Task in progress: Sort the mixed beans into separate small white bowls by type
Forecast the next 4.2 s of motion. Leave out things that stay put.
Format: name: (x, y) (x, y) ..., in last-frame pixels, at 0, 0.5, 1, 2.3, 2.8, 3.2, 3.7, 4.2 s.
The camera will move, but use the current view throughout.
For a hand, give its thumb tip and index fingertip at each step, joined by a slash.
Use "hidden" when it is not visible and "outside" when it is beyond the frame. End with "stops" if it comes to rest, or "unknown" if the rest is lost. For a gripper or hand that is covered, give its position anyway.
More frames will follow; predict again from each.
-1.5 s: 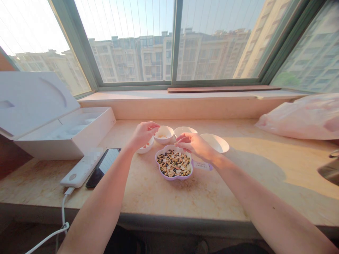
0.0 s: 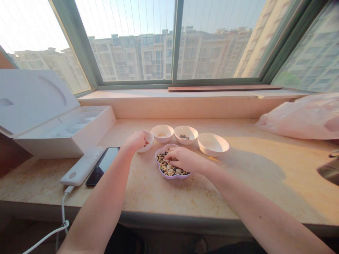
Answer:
small yellow bean: hidden hidden hidden hidden hidden (172, 158) (176, 141) (169, 137)
left hand: (144, 144)/(146, 145) (145, 142)/(145, 143) (145, 139)/(146, 142) (161, 134)/(163, 137) (162, 135)/(162, 140) (162, 133)/(162, 138) (174, 145)/(179, 146) (169, 138)/(168, 142)

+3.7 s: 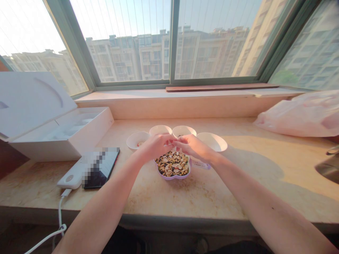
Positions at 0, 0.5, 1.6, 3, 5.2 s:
small yellow bean: (174, 142) (167, 138) hidden hidden hidden
left hand: (172, 146)/(177, 146) (166, 139)/(166, 142) (169, 142)/(176, 141) (157, 137)/(159, 141) (159, 136)/(160, 140)
right hand: (171, 144)/(175, 151) (171, 148)/(176, 153) (171, 141)/(179, 141) (175, 162)/(171, 166) (178, 162)/(176, 166)

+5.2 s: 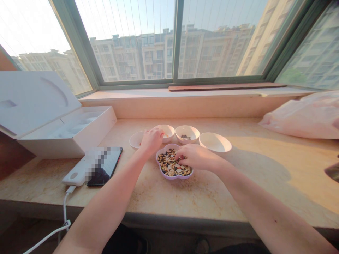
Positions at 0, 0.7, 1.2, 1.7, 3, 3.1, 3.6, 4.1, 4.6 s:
small dark bean: hidden (177, 161) (176, 146) (186, 133) hidden hidden hidden hidden hidden
pale speckled bean: hidden hidden hidden hidden hidden hidden hidden (174, 154) (177, 135)
left hand: (162, 135)/(163, 139) (162, 134)/(164, 135) (167, 136)/(169, 140) (173, 161)/(175, 168) (162, 132)/(163, 134) (162, 132)/(164, 133) (163, 134)/(166, 135) (161, 134)/(165, 135) (175, 135)/(177, 138)
right hand: (181, 162)/(179, 166) (178, 162)/(178, 164) (177, 148)/(175, 150) (188, 134)/(185, 135) (182, 158)/(178, 162) (180, 158)/(176, 160) (178, 157)/(175, 162) (176, 155)/(174, 160) (177, 137)/(175, 137)

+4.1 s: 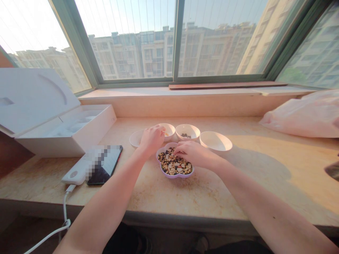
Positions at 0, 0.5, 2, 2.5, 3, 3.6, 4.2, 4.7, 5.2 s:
pale speckled bean: (174, 153) (178, 133) hidden hidden hidden hidden hidden hidden hidden
small yellow bean: hidden hidden hidden hidden (172, 149) (178, 140) (174, 142) hidden hidden
left hand: (162, 132)/(165, 134) (176, 133)/(178, 137) (146, 144)/(146, 146) (147, 143)/(147, 145) (148, 140)/(147, 139) (179, 143)/(181, 143) (177, 145)/(179, 145) (162, 132)/(167, 129) (171, 135)/(176, 137)
right hand: (176, 154)/(174, 158) (178, 136)/(176, 136) (176, 153)/(167, 157) (175, 154)/(172, 158) (175, 152)/(174, 154) (176, 145)/(176, 146) (177, 148)/(176, 147) (177, 153)/(175, 154) (175, 140)/(179, 138)

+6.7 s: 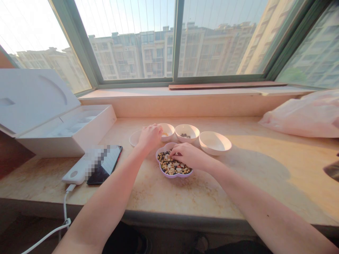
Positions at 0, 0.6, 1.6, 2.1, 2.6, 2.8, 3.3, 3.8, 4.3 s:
small dark bean: hidden hidden hidden hidden (175, 143) (173, 146) (185, 131) hidden hidden
left hand: (161, 131)/(161, 135) (177, 138)/(177, 144) (143, 145)/(144, 146) (155, 138)/(155, 141) (161, 155)/(161, 159) (161, 155)/(162, 160) (164, 152)/(164, 157) (168, 146)/(169, 149) (174, 138)/(177, 140)
right hand: (173, 157)/(169, 161) (173, 139)/(175, 141) (174, 156)/(164, 156) (174, 155)/(169, 159) (175, 146)/(175, 145) (173, 149)/(174, 145) (188, 133)/(185, 133) (194, 131)/(186, 129) (177, 136)/(176, 145)

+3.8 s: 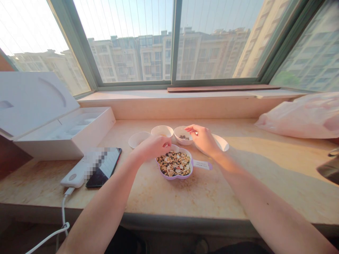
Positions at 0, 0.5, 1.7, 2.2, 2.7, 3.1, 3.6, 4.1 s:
pale speckled bean: hidden hidden hidden hidden hidden hidden (173, 161) (175, 135)
left hand: (167, 148)/(168, 151) (173, 140)/(176, 142) (170, 154)/(175, 158) (154, 136)/(161, 135) (144, 143)/(145, 143) (145, 143)/(146, 144) (144, 143)/(146, 144) (171, 137)/(174, 137)
right hand: (192, 133)/(184, 131) (176, 138)/(175, 147) (187, 134)/(186, 135) (179, 145)/(176, 146) (178, 165)/(172, 166) (176, 165)/(171, 166) (176, 163)/(173, 167) (174, 139)/(177, 148)

